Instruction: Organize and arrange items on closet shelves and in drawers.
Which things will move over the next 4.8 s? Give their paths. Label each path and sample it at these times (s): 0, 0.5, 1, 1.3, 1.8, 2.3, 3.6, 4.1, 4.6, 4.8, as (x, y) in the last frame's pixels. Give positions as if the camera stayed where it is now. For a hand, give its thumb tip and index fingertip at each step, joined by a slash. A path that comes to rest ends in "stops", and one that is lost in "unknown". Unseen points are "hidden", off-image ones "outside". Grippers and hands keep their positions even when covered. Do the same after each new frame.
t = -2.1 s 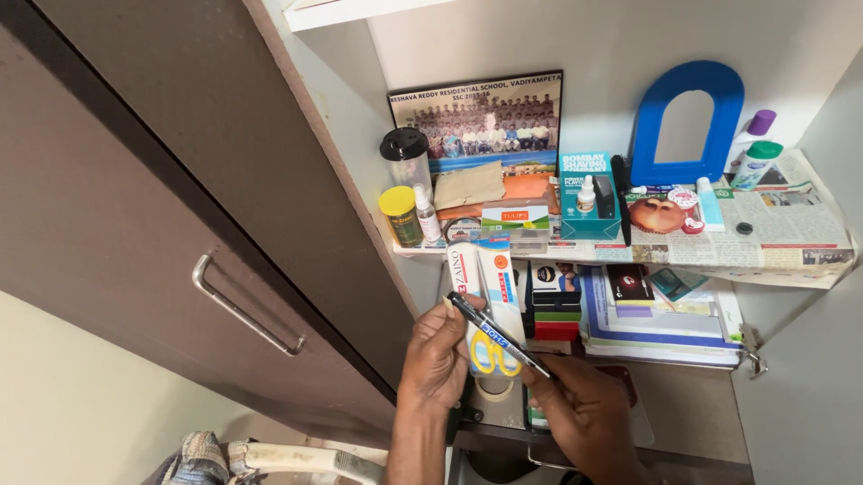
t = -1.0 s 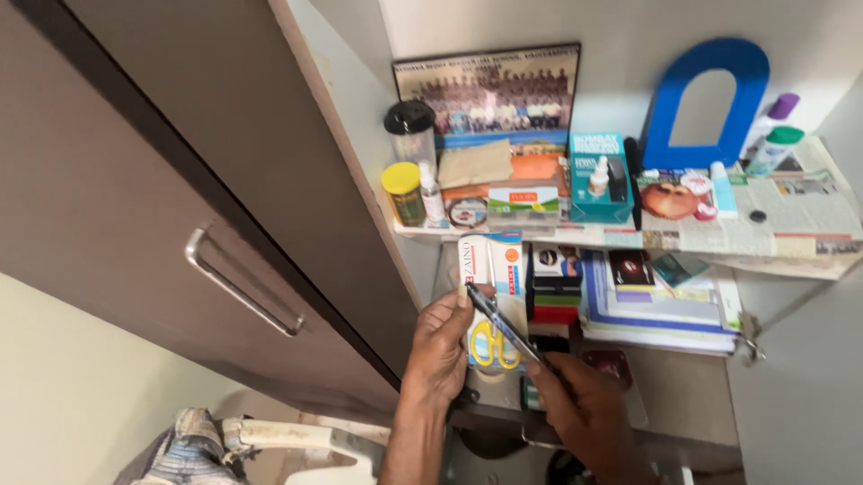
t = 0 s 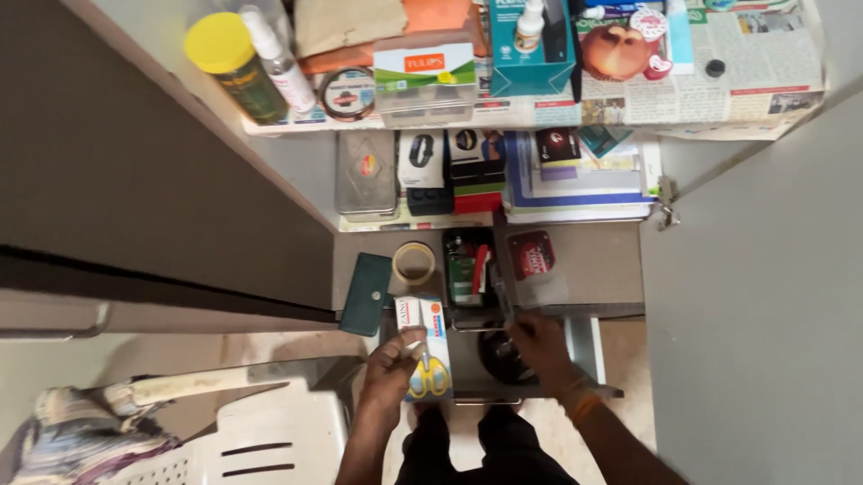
packaged yellow-handled scissors: (423, 348) (430, 319) (428, 313) (442, 303) (450, 287) (456, 282) (448, 282) stops
black marker pen: (503, 299) (544, 252) (548, 250) (531, 253) stops
clear lid with red label: (535, 264) (535, 264) (535, 264) (535, 264) (535, 264) (535, 264) (509, 275) (502, 270) stops
left hand: (419, 356)/(423, 337) (424, 330)/(411, 309) (420, 326)/(414, 307) (435, 309)/(431, 295) (447, 305)/(450, 292) (448, 312)/(450, 300) (449, 327)/(444, 280) (429, 346)/(426, 324) (444, 346)/(436, 325) (442, 340)/(439, 321)
right hand: (506, 328)/(510, 328) (546, 278)/(557, 280) (549, 280)/(561, 282) (471, 313)/(471, 284) (463, 303)/(462, 279) (469, 293)/(469, 276) (496, 322)/(537, 289) (464, 311)/(466, 276) (466, 319)/(472, 315) (472, 316)/(476, 313)

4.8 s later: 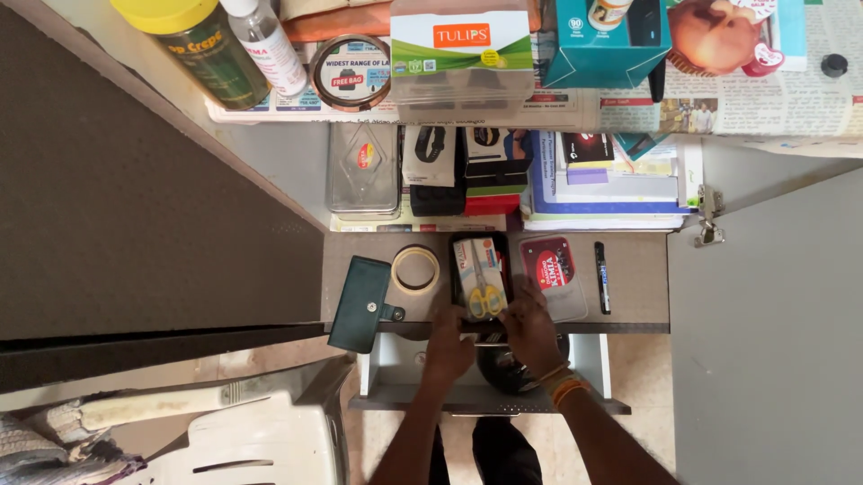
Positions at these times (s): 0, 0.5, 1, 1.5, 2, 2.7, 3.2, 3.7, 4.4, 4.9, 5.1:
black plastic container with red sides: (481, 278) (481, 278) (481, 278) (481, 278) (487, 292) (487, 283) (479, 279) (470, 277) (467, 274) (590, 373) outside
clear lid with red label: (553, 276) (553, 276) (556, 266) (561, 271) (488, 282) (492, 279) (487, 275) (479, 271) (468, 277) (528, 308) (620, 357)
left hand: (464, 336)/(463, 313) (472, 341)/(474, 300) (502, 329)/(505, 301) (491, 317)/(474, 275) (482, 290)/(468, 290) (476, 292)/(466, 292) (468, 303)/(457, 302) (460, 295)/(451, 282) (462, 272)/(453, 242) unknown
right hand: (503, 314)/(509, 311) (493, 314)/(496, 308) (544, 308)/(580, 275) (539, 314)/(567, 291) (467, 327)/(511, 287) (492, 314)/(526, 274) (510, 313)/(516, 278) (477, 306)/(507, 244) (475, 334)/(458, 243) unknown

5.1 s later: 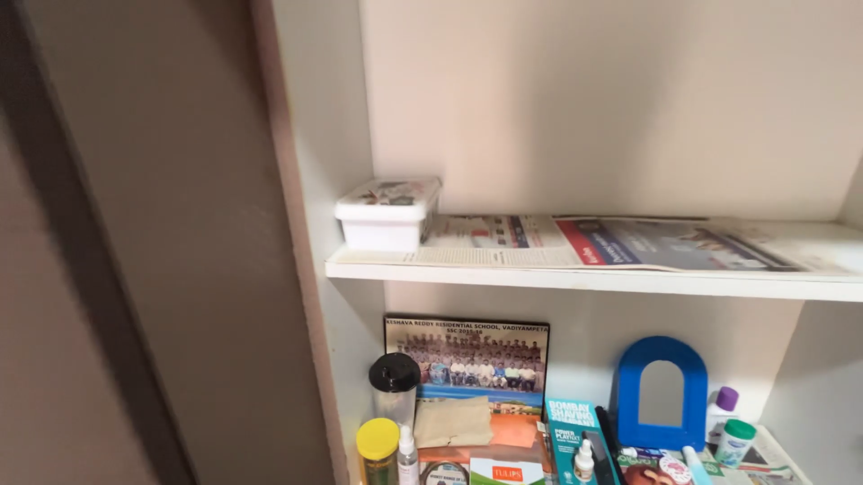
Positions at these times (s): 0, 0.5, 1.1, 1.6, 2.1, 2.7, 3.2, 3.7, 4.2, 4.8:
black plastic container with red sides: outside (509, 340) (497, 257) (477, 236) (446, 230) (437, 217) hidden hidden hidden hidden
clear lid with red label: outside (507, 292) (498, 220) (476, 204) (446, 195) (444, 183) hidden hidden hidden hidden

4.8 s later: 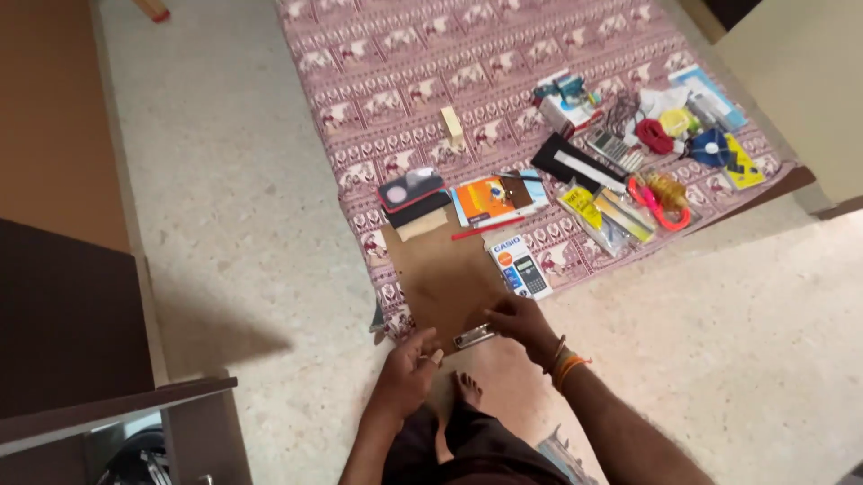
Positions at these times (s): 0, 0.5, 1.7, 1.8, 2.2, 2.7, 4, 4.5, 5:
Casio calculator box: (519, 267) (524, 262) (507, 258) (505, 258) (520, 237) (477, 182) outside hidden hidden
left hand: (439, 358)/(434, 334) (493, 306)/(488, 296) (508, 268)/(510, 271) (507, 268)/(509, 272) (521, 242)/(514, 240) (450, 173)/(459, 166) outside unknown
right hand: (485, 314)/(488, 319) (536, 300)/(544, 295) (519, 288)/(521, 278) (519, 288)/(519, 283) (547, 252)/(538, 246) (520, 214)/(498, 200) unknown

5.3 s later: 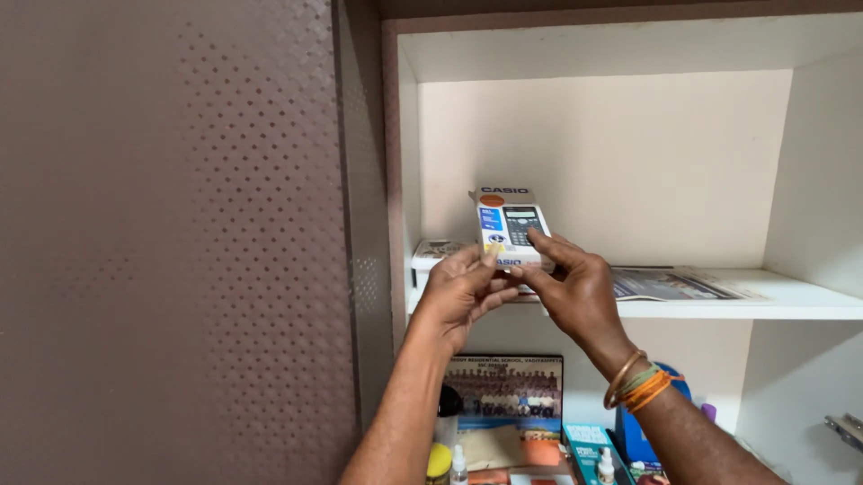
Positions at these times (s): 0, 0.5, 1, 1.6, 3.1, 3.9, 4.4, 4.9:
Casio calculator box: (512, 229) (537, 261) (530, 285) (513, 289) hidden hidden hidden hidden
left hand: (492, 252)/(506, 247) (526, 291)/(528, 278) (517, 309)/(523, 297) (507, 306)/(495, 308) outside unknown
right hand: (518, 270)/(530, 233) (547, 288)/(557, 260) (534, 304)/(546, 283) (527, 303)/(537, 289) outside unknown

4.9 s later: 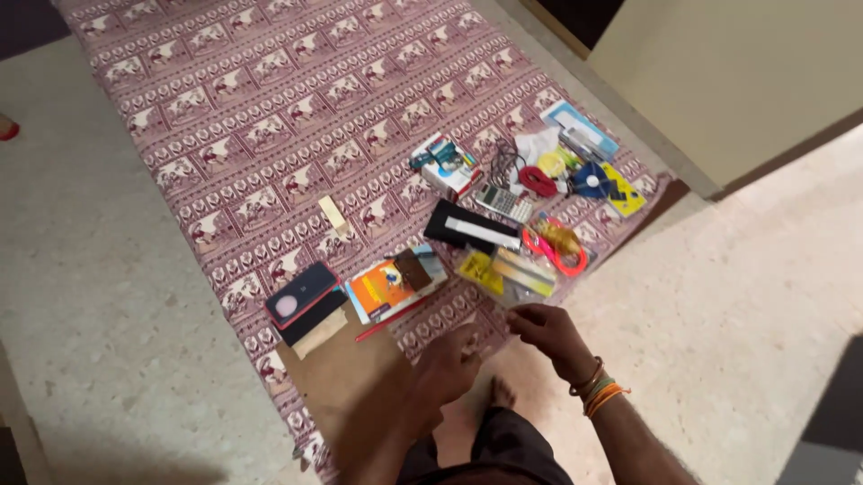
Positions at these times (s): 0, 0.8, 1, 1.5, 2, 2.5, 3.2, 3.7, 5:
teal lanyard with keys: (442, 156) (442, 156) (442, 156) (442, 156) (446, 158) (447, 175) (448, 175) (449, 172) (431, 189)
left hand: (483, 356)/(478, 330) (480, 269)/(471, 258) (471, 240)/(462, 233) (454, 172)/(435, 155) (444, 174)/(439, 147) (450, 178)/(427, 179) (450, 174)/(442, 170) (452, 177)/(445, 174) (423, 192)/(424, 194)
right hand: (513, 318)/(507, 316) (485, 204)/(487, 188) (481, 194)/(483, 170) (466, 177)/(464, 148) (459, 181)/(460, 153) (461, 186)/(462, 162) (465, 175)/(464, 166) (464, 179)/(463, 172) (467, 166)/(474, 171)

